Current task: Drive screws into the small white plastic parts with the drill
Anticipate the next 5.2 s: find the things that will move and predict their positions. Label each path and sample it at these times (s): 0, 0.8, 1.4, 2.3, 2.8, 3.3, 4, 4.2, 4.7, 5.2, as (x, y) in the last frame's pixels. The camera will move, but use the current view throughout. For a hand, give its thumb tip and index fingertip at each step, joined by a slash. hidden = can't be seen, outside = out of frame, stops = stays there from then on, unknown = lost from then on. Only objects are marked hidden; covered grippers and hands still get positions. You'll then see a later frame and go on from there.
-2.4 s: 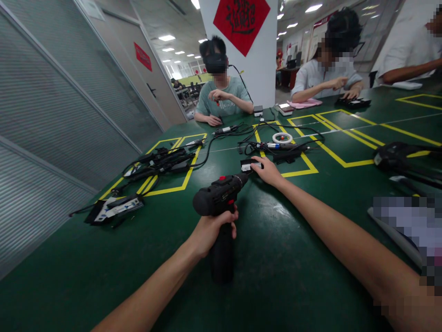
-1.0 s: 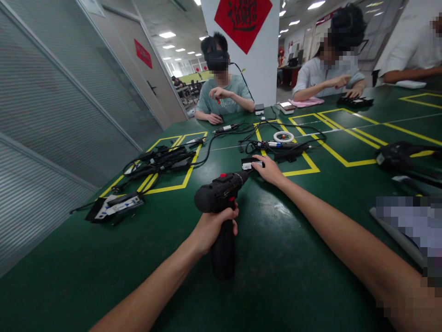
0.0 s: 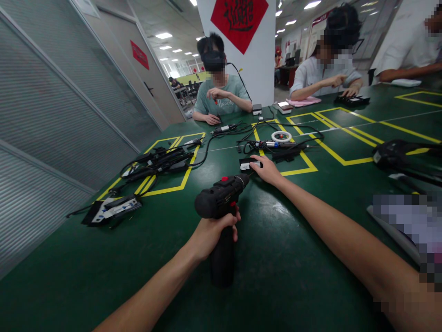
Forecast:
black cordless drill with red switches: (220, 214) (219, 214) (219, 213) (221, 207) (223, 203) stops
left hand: (239, 218)/(241, 214) (238, 217)/(240, 213) (237, 216)/(239, 212) (239, 213)/(239, 207) (240, 208)/(240, 204) stops

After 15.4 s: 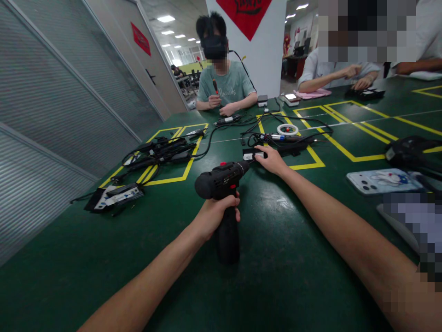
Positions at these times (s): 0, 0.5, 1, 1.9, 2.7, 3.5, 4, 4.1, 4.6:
black cordless drill with red switches: (222, 195) (223, 195) (222, 195) (223, 195) (223, 195) (222, 197) (217, 206) (223, 212) (255, 236)
left hand: (241, 200)/(240, 196) (241, 200)/(241, 198) (241, 200)/(241, 197) (240, 200)/(241, 198) (240, 200)/(241, 197) (236, 199)/(238, 195) (238, 211)/(237, 207) (242, 217)/(241, 213) (261, 243)/(261, 223)
right hand: (256, 155)/(254, 147) (257, 156)/(254, 147) (257, 156)/(254, 147) (256, 155)/(254, 147) (256, 155)/(254, 147) (256, 155)/(253, 146) (259, 151)/(255, 145) (262, 147)/(257, 144) (263, 147)/(260, 145)

